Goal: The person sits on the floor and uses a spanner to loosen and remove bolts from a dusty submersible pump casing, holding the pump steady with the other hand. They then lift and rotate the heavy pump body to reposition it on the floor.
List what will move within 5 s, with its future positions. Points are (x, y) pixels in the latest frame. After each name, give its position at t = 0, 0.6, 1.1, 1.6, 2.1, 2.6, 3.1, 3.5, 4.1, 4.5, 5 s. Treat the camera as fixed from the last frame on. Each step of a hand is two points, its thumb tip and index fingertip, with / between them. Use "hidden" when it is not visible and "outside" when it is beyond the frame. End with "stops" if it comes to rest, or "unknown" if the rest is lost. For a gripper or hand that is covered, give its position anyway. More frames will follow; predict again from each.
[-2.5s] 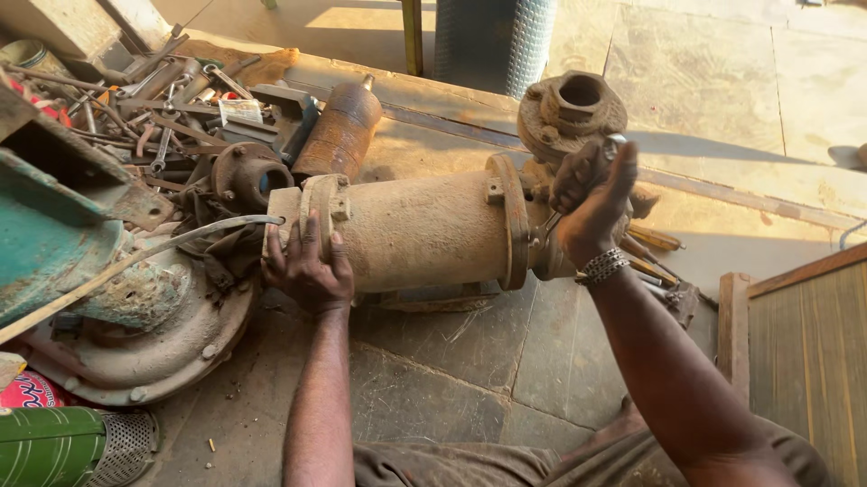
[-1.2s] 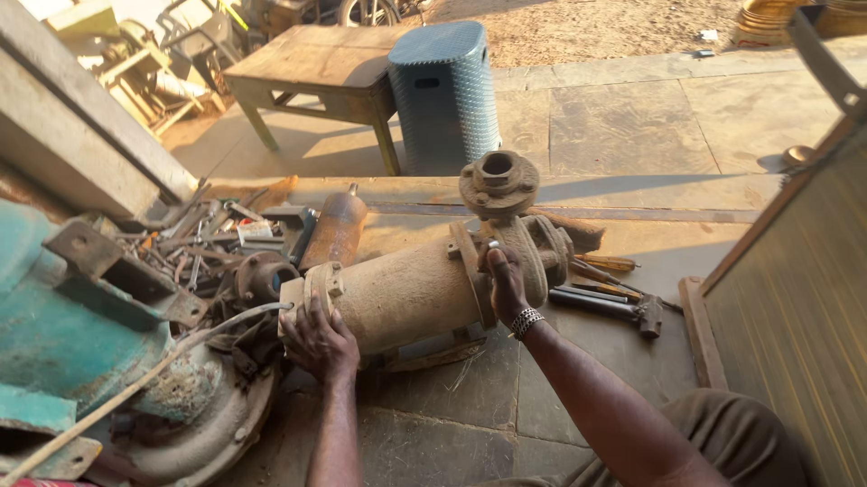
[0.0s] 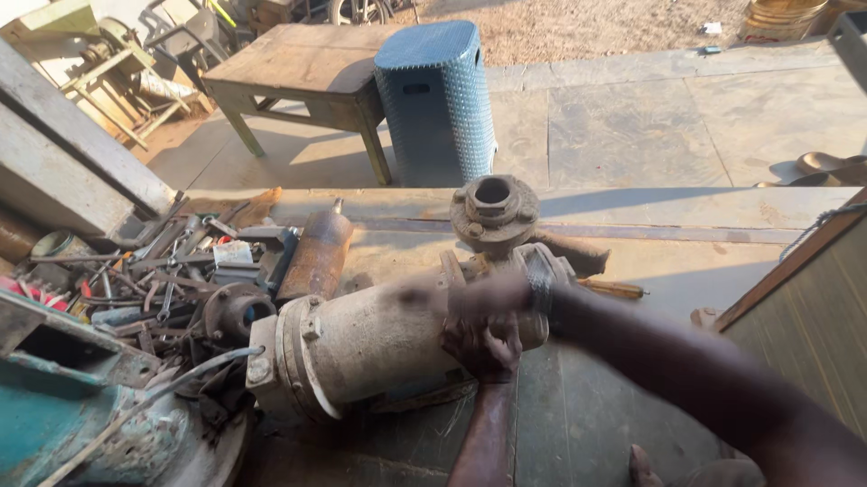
silver combination spanner: hidden (470, 345) hidden hidden hidden (455, 410) (506, 399) (550, 438) (567, 436) (559, 436) (548, 416)
left hand: (511, 310)/(487, 308) (513, 310)/(490, 314) (519, 316)/(492, 308) (522, 310)/(503, 318) (512, 305)/(495, 319) (539, 341)/(515, 340) (482, 358)/(474, 312) (481, 308)/(477, 303) (473, 315)/(468, 307) (477, 316)/(472, 311) (473, 317)/(466, 315)
right hand: (434, 287)/(396, 274) (438, 297)/(401, 261) (431, 345)/(393, 291) (434, 390)/(406, 302) (487, 336)/(497, 340) (524, 426)/(525, 368) (515, 396)/(523, 392) (568, 394)/(574, 399) (551, 411)/(553, 409) (549, 416)/(550, 415) (543, 397)/(543, 391)

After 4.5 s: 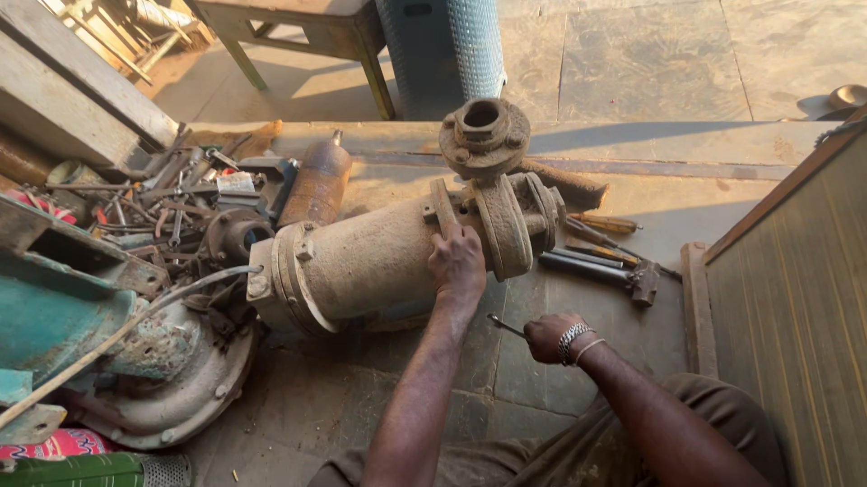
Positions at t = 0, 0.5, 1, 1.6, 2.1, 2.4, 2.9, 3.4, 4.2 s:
silver combination spanner: (516, 331) (514, 321) (514, 316) (487, 315) (465, 315) stops
left hand: (471, 247)/(465, 242) (467, 250)/(460, 247) (562, 191)/(600, 174) (653, 294)/(735, 221) (636, 330)/(692, 237) (678, 336)/(727, 243) (704, 359)/(733, 249) (733, 391)/(740, 276) (687, 402)/(674, 310)
right hand: (535, 343)/(537, 343) (532, 327)/(533, 322) (518, 332)/(518, 316) (502, 337)/(503, 323) (487, 349)/(488, 335) (475, 349)/(475, 336) (464, 360)/(463, 346) (466, 384)/(464, 369) (466, 395)/(463, 380)

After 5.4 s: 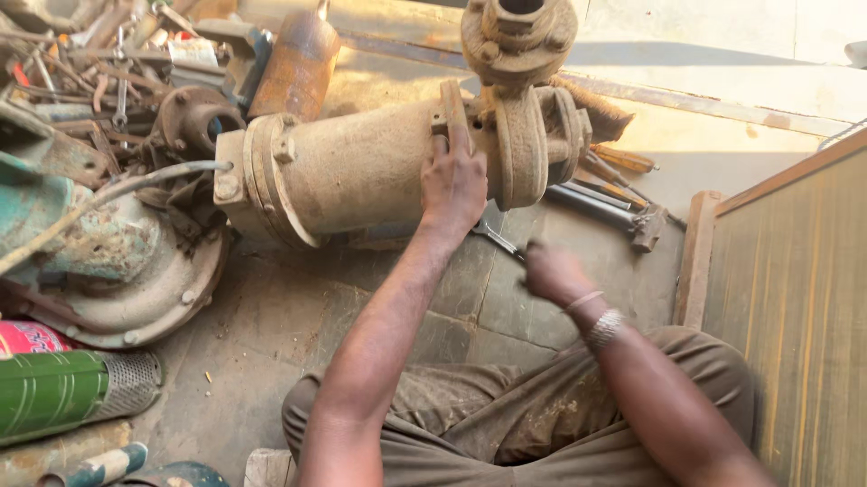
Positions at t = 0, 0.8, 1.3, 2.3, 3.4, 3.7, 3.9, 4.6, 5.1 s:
silver combination spanner: (508, 246) (523, 254) (526, 269) (540, 132) (405, 271) (488, 112) (435, 255) (403, 280) (511, 269)
left hand: (475, 171)/(472, 164) (467, 172)/(467, 158) (470, 164)/(466, 156) (490, 200)/(466, 122) (491, 212)/(468, 118) (485, 215)/(469, 122) (481, 213)/(469, 120) (486, 215)/(469, 123) (474, 169)/(469, 166)
right hand: (510, 276)/(517, 254) (504, 266)/(502, 235) (489, 253)/(484, 246) (528, 110)/(523, 129) (497, 203)/(503, 200) (500, 119)/(506, 130) (495, 196)/(498, 195) (493, 247)/(500, 229) (497, 253)/(511, 246)

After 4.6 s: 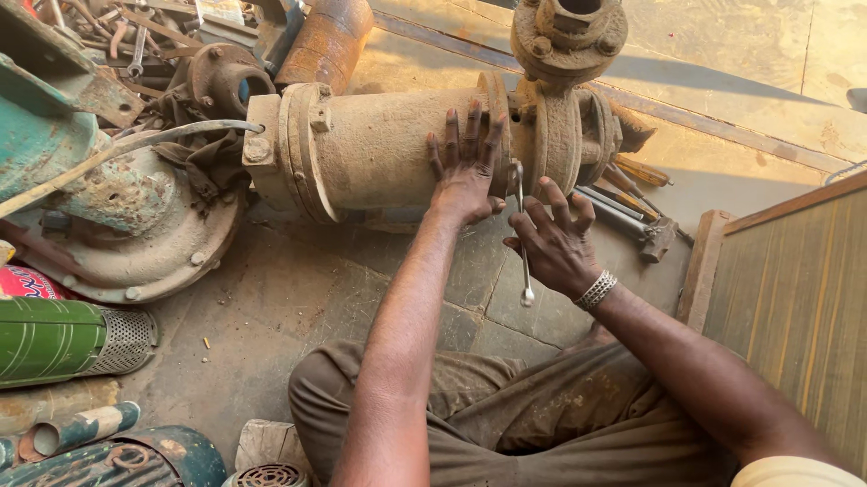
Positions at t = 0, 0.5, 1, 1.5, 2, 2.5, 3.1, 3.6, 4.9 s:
silver combination spanner: (523, 235) (517, 247) (504, 255) (499, 258) (496, 257) (496, 263) (495, 265) (495, 267) (495, 272)
left hand: (501, 211)/(498, 117) (496, 164)/(491, 161) (487, 156)/(489, 148) (489, 149)/(491, 147) (494, 151)/(489, 153) (494, 154)/(492, 160) (497, 154)/(493, 156) (493, 152)/(487, 166) (509, 165)/(488, 147)
right hand: (508, 242)/(518, 225) (507, 250)/(520, 245) (497, 259)/(508, 254) (493, 262)/(506, 262) (492, 269)/(505, 263) (494, 275)/(509, 271) (493, 278)/(503, 268) (494, 280)/(508, 275) (497, 283)/(511, 278)

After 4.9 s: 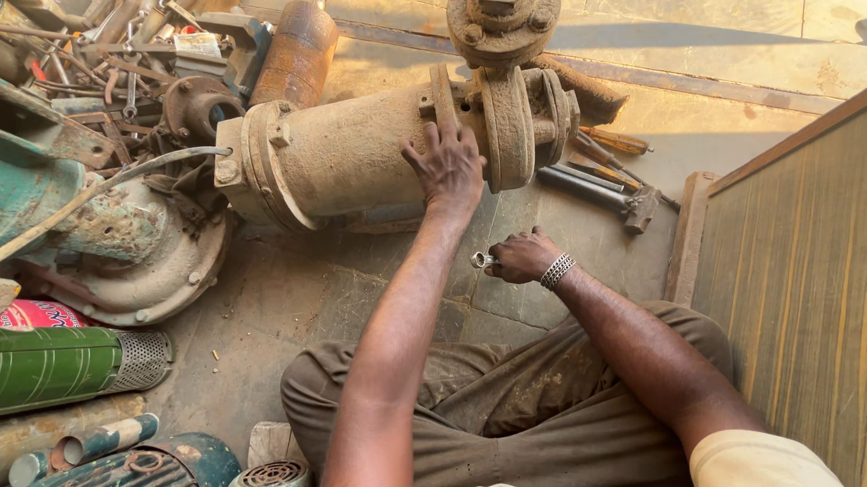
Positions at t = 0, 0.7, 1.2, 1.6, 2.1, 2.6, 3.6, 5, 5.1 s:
silver combination spanner: (486, 261) (484, 262) (483, 264) (482, 269) (486, 267) (484, 267) (482, 264) (506, 82) (512, 115)
left hand: (483, 153)/(459, 138) (461, 146)/(460, 145) (460, 150)/(459, 147) (463, 151)/(462, 151) (472, 140)/(471, 150) (466, 142)/(465, 149) (463, 139)/(461, 147) (489, 182)/(475, 95) (488, 179)/(474, 97)
right hand: (488, 272)/(503, 265) (488, 273)/(503, 266) (487, 275)/(501, 268) (487, 279)/(502, 273) (490, 277)/(503, 272) (489, 276)/(503, 271) (487, 276)/(502, 271) (489, 89)/(493, 116) (485, 118)/(491, 138)

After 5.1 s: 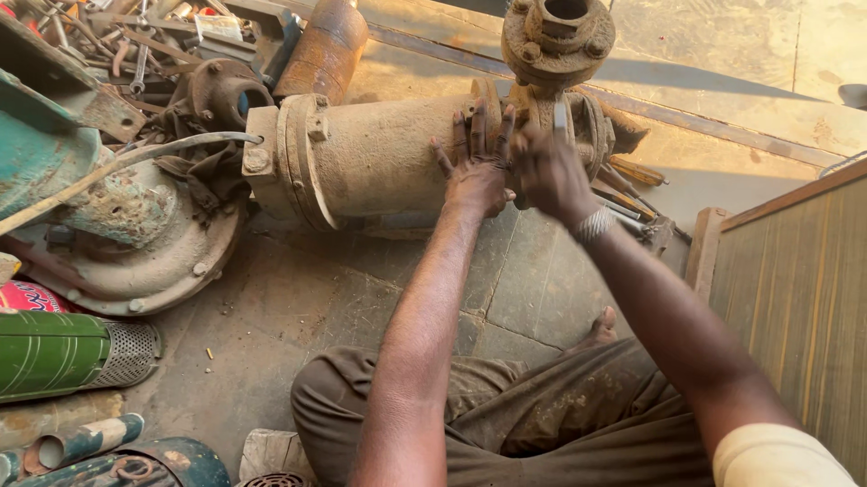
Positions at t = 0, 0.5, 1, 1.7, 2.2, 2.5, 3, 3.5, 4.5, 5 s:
silver combination spanner: (547, 135) (569, 110) (528, 80) (550, 87) (539, 226) (565, 89) (553, 220) (529, 236) (552, 129) (562, 122)
left hand: (508, 195)/(506, 114) (484, 185)/(512, 106) (488, 197)/(503, 114) (479, 187)/(507, 108) (488, 188)/(499, 114) (478, 177)/(502, 105) (501, 177)/(502, 111) (502, 177)/(503, 110) (475, 176)/(507, 102) (486, 198)/(501, 113)
right hand: (521, 136)/(522, 155) (558, 105)/(557, 140) (513, 95)/(520, 115) (527, 104)/(531, 131) (516, 208)/(522, 197) (537, 108)/(533, 141) (532, 196)/(530, 200) (510, 224)/(516, 206) (530, 138)/(527, 150) (534, 134)/(533, 149)

